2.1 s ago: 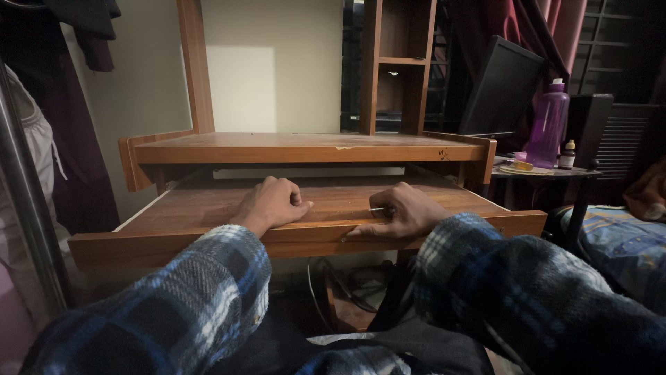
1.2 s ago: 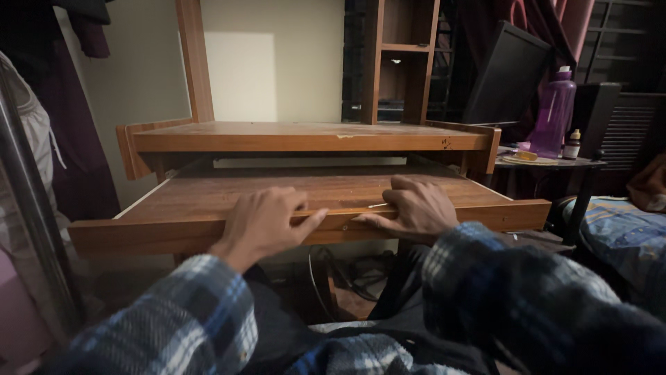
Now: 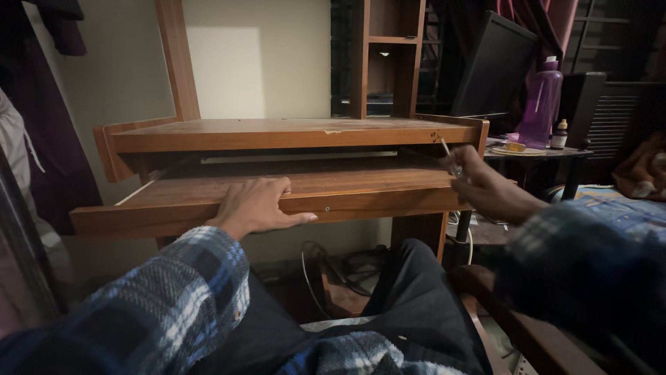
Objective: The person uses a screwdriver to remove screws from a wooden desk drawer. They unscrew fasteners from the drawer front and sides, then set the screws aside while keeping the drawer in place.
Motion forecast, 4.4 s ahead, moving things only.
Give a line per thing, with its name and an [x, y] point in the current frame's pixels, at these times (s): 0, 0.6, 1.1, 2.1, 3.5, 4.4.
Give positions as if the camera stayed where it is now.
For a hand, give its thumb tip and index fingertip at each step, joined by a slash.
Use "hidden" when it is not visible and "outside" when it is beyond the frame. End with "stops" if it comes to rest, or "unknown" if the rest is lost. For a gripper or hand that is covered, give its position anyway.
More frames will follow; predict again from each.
clear-handled screwdriver: [453, 161] [501, 215] [503, 216] [490, 240] [499, 242] [493, 236]
left hand: [313, 220]/[284, 199] [394, 216]/[386, 186] [447, 207]/[435, 190] [425, 214]/[426, 189] stops
right hand: [452, 184]/[452, 170] [509, 212]/[499, 208] [505, 208]/[498, 204] [495, 233]/[486, 228] [499, 234]/[496, 230] [498, 230]/[492, 224]

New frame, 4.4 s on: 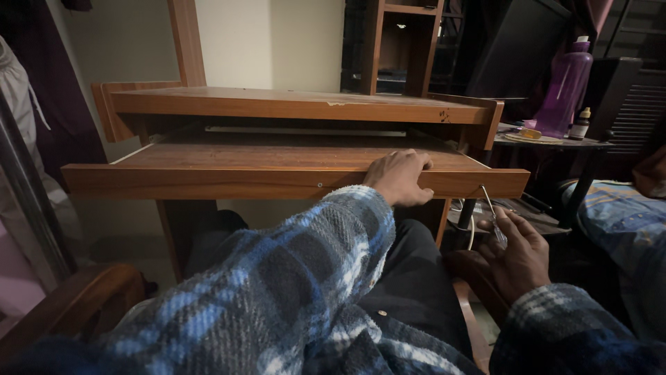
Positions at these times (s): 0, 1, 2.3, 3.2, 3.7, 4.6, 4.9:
clear-handled screwdriver: [494, 221] [497, 217] [506, 200] [508, 201] [501, 203] [465, 188] [475, 207]
small metal screw: [482, 186] [482, 186] [482, 186] [482, 186] [482, 186] [450, 179] [465, 199]
left hand: [426, 194]/[426, 169] [427, 194]/[426, 167] [431, 194]/[437, 167] [429, 195]/[435, 167] [436, 183]/[434, 167] [411, 173]/[399, 163] [421, 189]/[410, 181]
right hand: [500, 214]/[495, 208] [471, 243]/[490, 208] [516, 211]/[514, 199] [508, 194]/[490, 202] [509, 197]/[509, 204] [480, 201]/[475, 207] [483, 213]/[484, 209]

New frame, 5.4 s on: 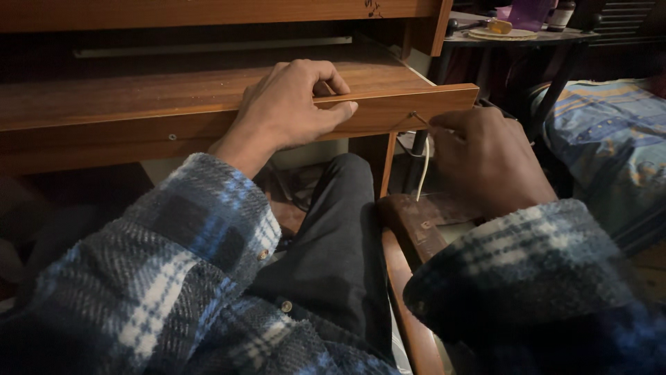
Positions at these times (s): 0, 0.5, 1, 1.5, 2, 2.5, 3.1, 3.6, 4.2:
clear-handled screwdriver: [426, 123] [432, 130] [435, 125] [434, 126] [433, 124] [433, 121] [431, 122] [429, 122] [441, 125]
right hand: [438, 132]/[439, 128] [447, 126]/[448, 127] [445, 124]/[463, 120] [448, 121]/[458, 153] [449, 136]/[454, 143] [435, 117]/[454, 130] [444, 123]/[456, 159] [436, 124]/[452, 130] [420, 125]/[450, 124]

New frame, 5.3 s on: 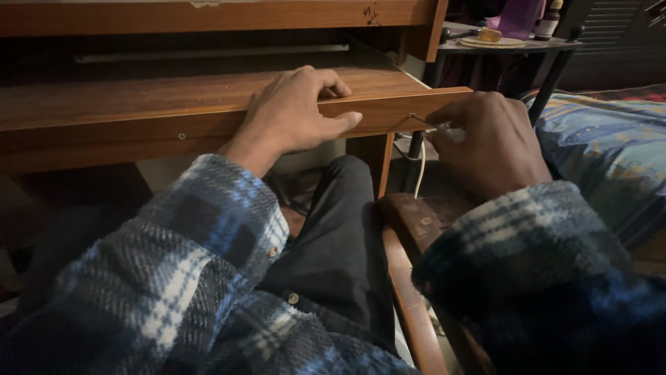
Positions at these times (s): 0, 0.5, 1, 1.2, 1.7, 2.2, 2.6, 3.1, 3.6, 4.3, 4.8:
clear-handled screwdriver: [439, 128] [427, 124] [429, 126] [429, 126] [431, 126] [431, 126] [430, 128] [428, 126] [434, 131] [426, 126] [437, 133]
right hand: [432, 131]/[435, 112] [433, 120]/[442, 135] [432, 134]/[436, 132] [426, 135]/[437, 127] [434, 116]/[441, 123] [432, 132]/[438, 129] [432, 136]/[437, 118] [431, 133]/[437, 130] [431, 149]/[438, 124] [434, 131]/[442, 154] [427, 141]/[444, 126]

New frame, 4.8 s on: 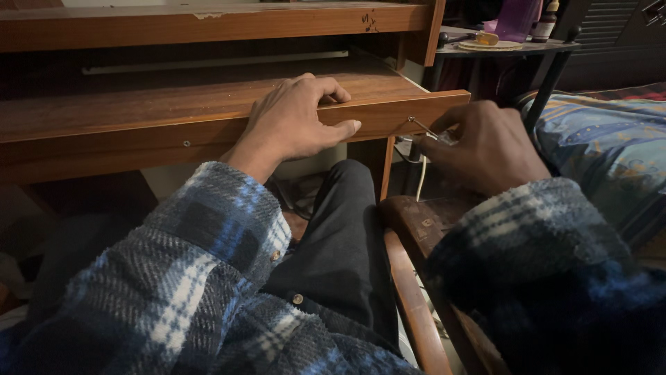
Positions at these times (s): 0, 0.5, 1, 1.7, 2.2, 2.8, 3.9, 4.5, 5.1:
clear-handled screwdriver: [435, 135] [425, 128] [434, 134] [439, 149] [428, 130] [428, 130] [432, 127] [445, 134] [462, 133]
left hand: [356, 131]/[341, 103] [355, 132]/[342, 103] [355, 131]/[342, 102] [354, 130]/[341, 101] [353, 131]/[338, 102] [353, 133]/[338, 101] [398, 130]/[395, 119] [414, 128]/[411, 119] [416, 130]/[414, 119]
right hand: [425, 143]/[441, 129] [429, 136]/[434, 141] [432, 145]/[438, 123] [434, 133]/[424, 150] [431, 128]/[443, 161] [433, 125]/[446, 162] [441, 125]/[467, 98] [453, 129]/[454, 129] [442, 136]/[450, 119]

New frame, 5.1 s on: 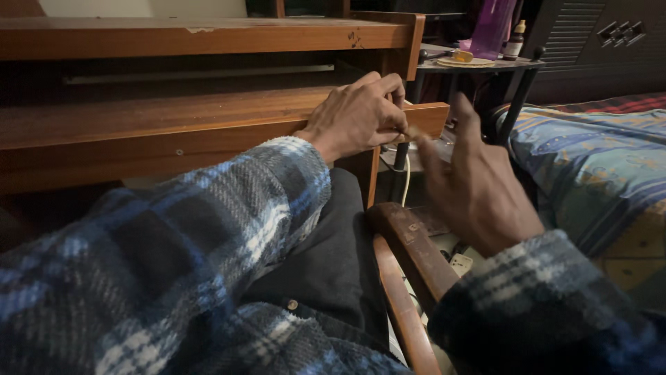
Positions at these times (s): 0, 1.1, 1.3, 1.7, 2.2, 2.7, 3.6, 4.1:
clear-handled screwdriver: [437, 147] [419, 148] [425, 153] [426, 146] [427, 156] [419, 145] [427, 150] [424, 146]
left hand: [399, 143]/[396, 133] [394, 137]/[381, 110] stops
right hand: [418, 149]/[426, 134] [421, 157]/[417, 137] [410, 163]/[430, 127] [428, 151]/[432, 144] [408, 158]/[428, 114] [428, 159]/[420, 149] [419, 159]/[427, 130] [431, 149]/[429, 137]

